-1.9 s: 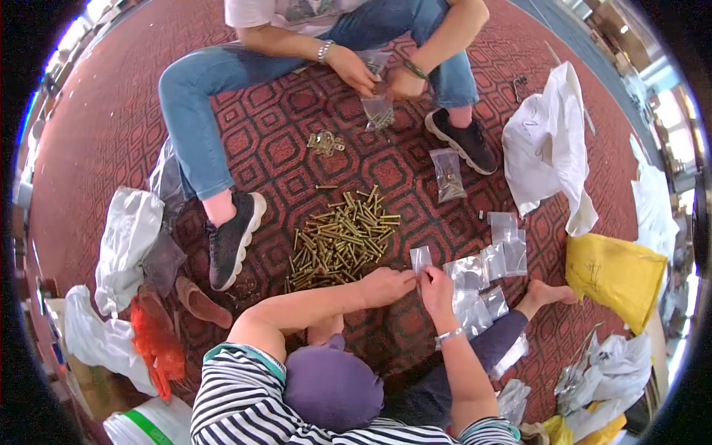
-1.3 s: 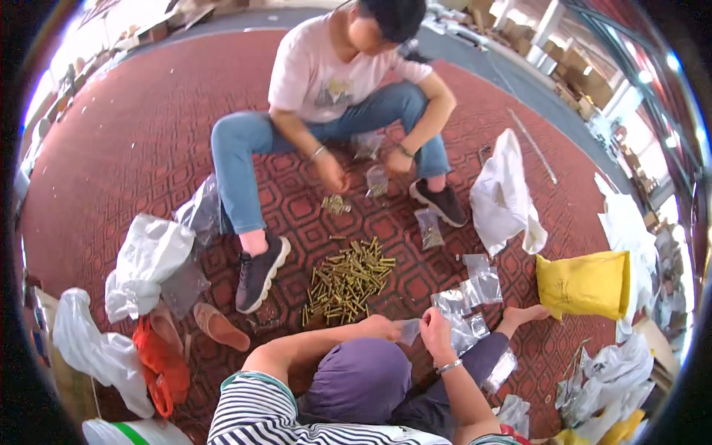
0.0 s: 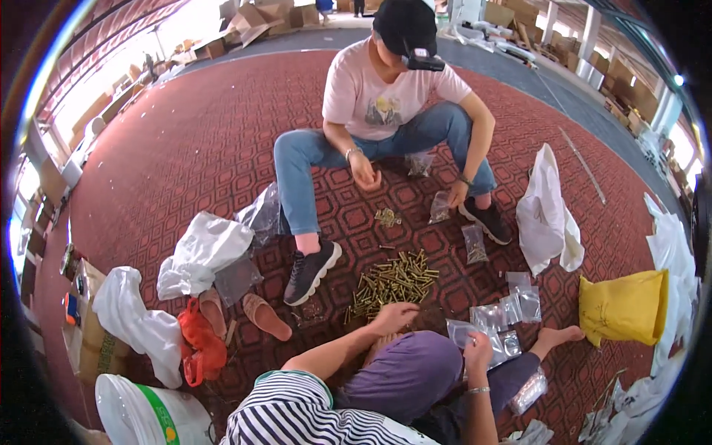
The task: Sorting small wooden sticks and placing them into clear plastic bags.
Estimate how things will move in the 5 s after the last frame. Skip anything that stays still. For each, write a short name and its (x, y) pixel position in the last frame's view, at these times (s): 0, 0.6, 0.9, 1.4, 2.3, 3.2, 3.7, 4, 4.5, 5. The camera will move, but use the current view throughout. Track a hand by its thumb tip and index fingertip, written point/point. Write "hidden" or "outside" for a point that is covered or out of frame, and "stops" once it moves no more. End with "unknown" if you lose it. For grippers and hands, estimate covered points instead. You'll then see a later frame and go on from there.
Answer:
small clear plastic bag: (461, 333) (447, 338) (444, 341) stops
left hand: (414, 314)/(416, 310) (342, 317)/(337, 310) (348, 318)/(343, 309) (355, 319)/(354, 316) (351, 309)/(358, 312) (355, 321)/(349, 317) (351, 308)/(355, 314) (358, 308)/(354, 309) (352, 307)/(346, 311) (358, 304)/(352, 308)
right hand: (470, 347)/(470, 335) (461, 351)/(461, 341) (458, 353)/(458, 342) (459, 356)/(458, 345) (460, 356)/(460, 346) (460, 357)/(460, 346) stops

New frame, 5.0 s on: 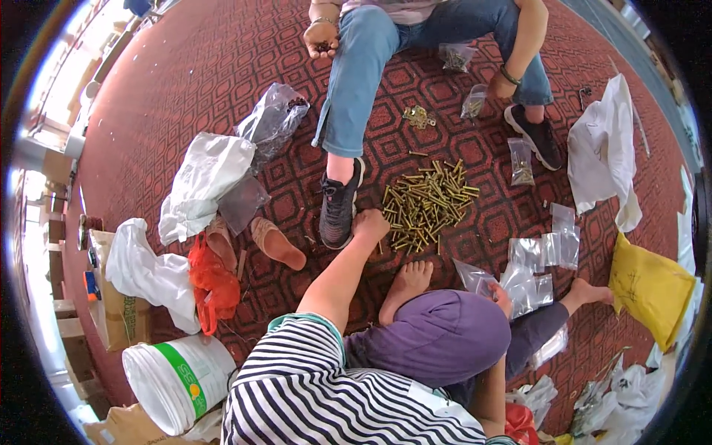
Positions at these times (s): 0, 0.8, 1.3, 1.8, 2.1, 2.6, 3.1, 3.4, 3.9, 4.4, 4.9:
small clear plastic bag: (474, 278) (478, 281) (474, 278) (477, 273) (474, 264) (479, 264) (487, 258) (481, 259) (480, 266) (483, 275) (478, 285)
handful of brass screws: hidden (367, 244) (379, 239) (393, 234) (401, 230) (473, 255) (494, 255) (492, 255) (492, 259) (485, 275) hidden
left hand: (382, 221)/(375, 226) (370, 228)/(377, 224) (381, 243)/(376, 240) (385, 236)/(384, 234) (408, 239)/(411, 240) (487, 240)/(490, 247) (501, 234)/(507, 236) (495, 230)/(510, 233) (494, 238)/(508, 243) (412, 220)/(414, 217) (393, 248)/(390, 241)
right hand: (488, 302)/(490, 286) (493, 305)/(494, 288) (492, 301)/(492, 284) (494, 294)/(494, 278) (490, 282)/(490, 265) (482, 277)/(487, 255) (478, 267)/(489, 243) (476, 270)/(484, 248) (481, 274)/(489, 253) (493, 289)/(493, 270) (489, 298)/(487, 282)

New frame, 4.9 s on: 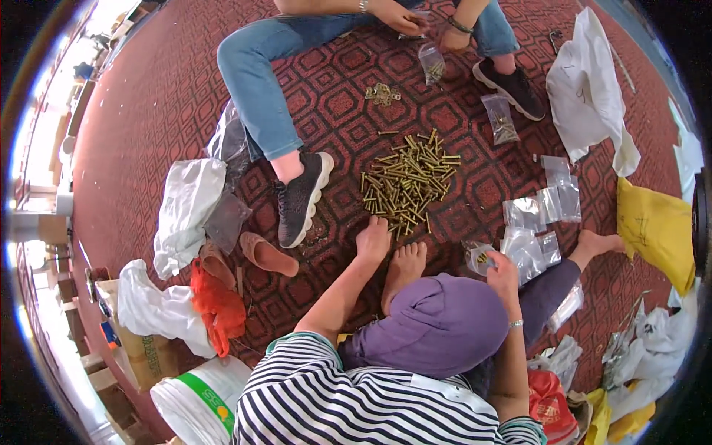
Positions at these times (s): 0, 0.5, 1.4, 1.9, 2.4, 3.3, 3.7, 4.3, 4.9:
left hand: (386, 234)/(381, 227) (375, 245)/(380, 242) (388, 219)/(384, 217) (375, 226)/(372, 230) (377, 232)/(370, 233) (395, 227)/(389, 225) (367, 226)/(373, 224) (382, 216)/(377, 217) (397, 242)/(389, 242)

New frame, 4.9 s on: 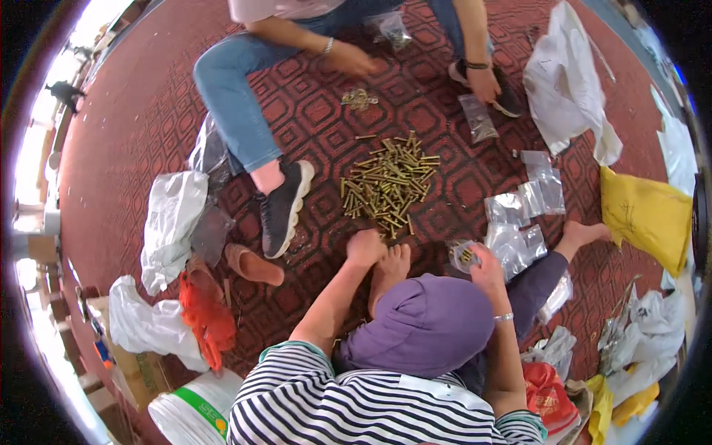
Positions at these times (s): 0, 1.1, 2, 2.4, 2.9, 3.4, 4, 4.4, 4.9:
small clear plastic bag: (463, 256) (460, 247) (496, 147) (491, 122) stops
small clear plastic bag: hidden hidden hidden hidden (499, 218) (500, 202) (481, 239) (495, 240) (520, 248)
left hand: (379, 245)/(371, 246) (464, 222)/(471, 221) (414, 264)/(402, 259) (410, 265)/(397, 263) (407, 272)/(407, 265) (405, 258)/(406, 249) (472, 233)/(488, 231) (488, 222)/(498, 217) (496, 253)/(493, 244)
right hand: (476, 267)/(470, 247) (446, 254)/(455, 227) (502, 153)/(502, 136) (498, 145)/(493, 139) (484, 224)/(504, 211) (507, 216)/(508, 210) (495, 229)/(494, 213) (513, 230)/(522, 208) (541, 229)/(547, 209)

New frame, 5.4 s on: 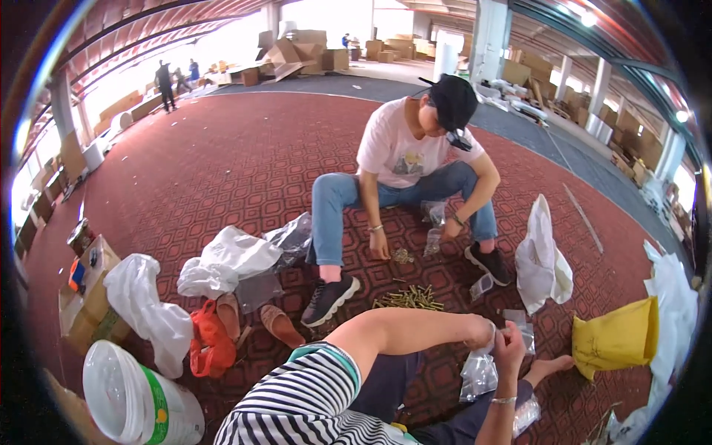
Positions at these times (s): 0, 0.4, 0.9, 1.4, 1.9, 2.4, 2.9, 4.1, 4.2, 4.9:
small clear plastic bag: (487, 339) (501, 327) (496, 333) (637, 134) (513, 308) (471, 339) (479, 356) (433, 367) stops
left hand: (476, 344)/(472, 340) (488, 331)/(487, 331) (497, 341)/(484, 333) (623, 162)/(619, 152) (502, 318)/(503, 316) (446, 339)/(445, 337) (459, 357)/(458, 352) (465, 368)/(463, 366) stops
right hand: (498, 338)/(506, 326) (514, 395)/(535, 392) (490, 404)/(501, 408) (489, 403)/(499, 406) (472, 400)/(480, 394) (467, 353)/(467, 346) (462, 354)/(461, 351) (458, 375)/(450, 360) stops

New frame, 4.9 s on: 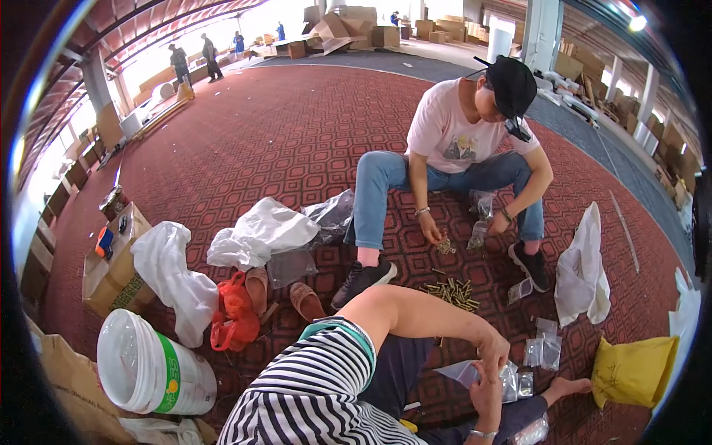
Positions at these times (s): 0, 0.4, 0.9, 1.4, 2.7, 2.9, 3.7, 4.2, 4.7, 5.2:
small clear plastic bag: (458, 373) (459, 374) (456, 376) (456, 378) (459, 382) (457, 381) (462, 388) (449, 391) (444, 389) (434, 385)
left hand: (489, 379)/(487, 374) (488, 378)/(487, 375) (487, 386)/(483, 379) (483, 383)/(484, 381) (501, 216)/(518, 228) (473, 205)/(500, 210) (457, 272)/(457, 272) (404, 311)/(398, 297) (419, 316)/(411, 314) (422, 346)/(429, 343)
right hand: (478, 385)/(475, 366) (479, 388)/(476, 369) (476, 389)/(473, 371) (473, 391)/(470, 373) (474, 396)/(475, 378) (472, 395)/(473, 378) (473, 402)/(476, 385) (451, 396)/(450, 383) (446, 394)/(444, 380) (442, 393)/(440, 379)

